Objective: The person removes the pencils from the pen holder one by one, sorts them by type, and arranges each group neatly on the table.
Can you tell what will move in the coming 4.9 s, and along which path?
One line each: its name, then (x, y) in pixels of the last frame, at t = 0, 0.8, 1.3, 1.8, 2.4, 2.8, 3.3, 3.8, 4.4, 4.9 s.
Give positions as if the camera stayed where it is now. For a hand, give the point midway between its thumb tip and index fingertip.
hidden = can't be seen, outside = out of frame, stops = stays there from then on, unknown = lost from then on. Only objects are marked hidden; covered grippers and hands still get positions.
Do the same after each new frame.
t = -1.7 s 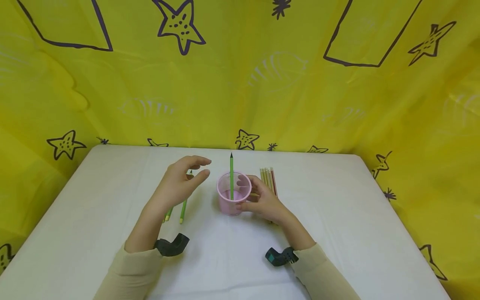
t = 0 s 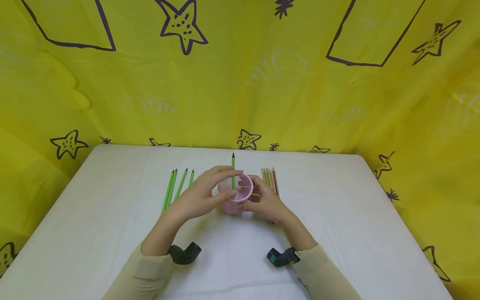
green pencil: (233, 180) (232, 179) (225, 174) (215, 163) (190, 152) (180, 149) (174, 151) (172, 160) (158, 180) (154, 191)
left hand: (242, 184) (243, 179) (234, 170) (220, 159) (195, 148) (184, 145) (177, 142) (177, 151) (167, 166) (165, 175)

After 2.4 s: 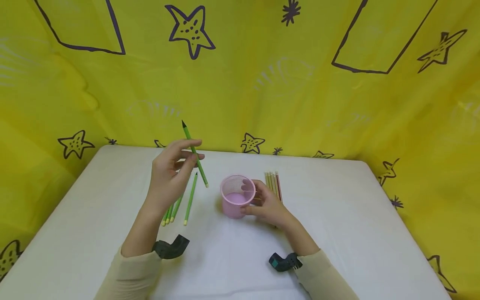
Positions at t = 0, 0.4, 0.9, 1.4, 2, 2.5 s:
green pencil: (195, 154) (186, 151) (179, 153) (177, 162) (163, 182) (159, 193)
left hand: (201, 150) (190, 148) (183, 145) (182, 154) (172, 168) (169, 177)

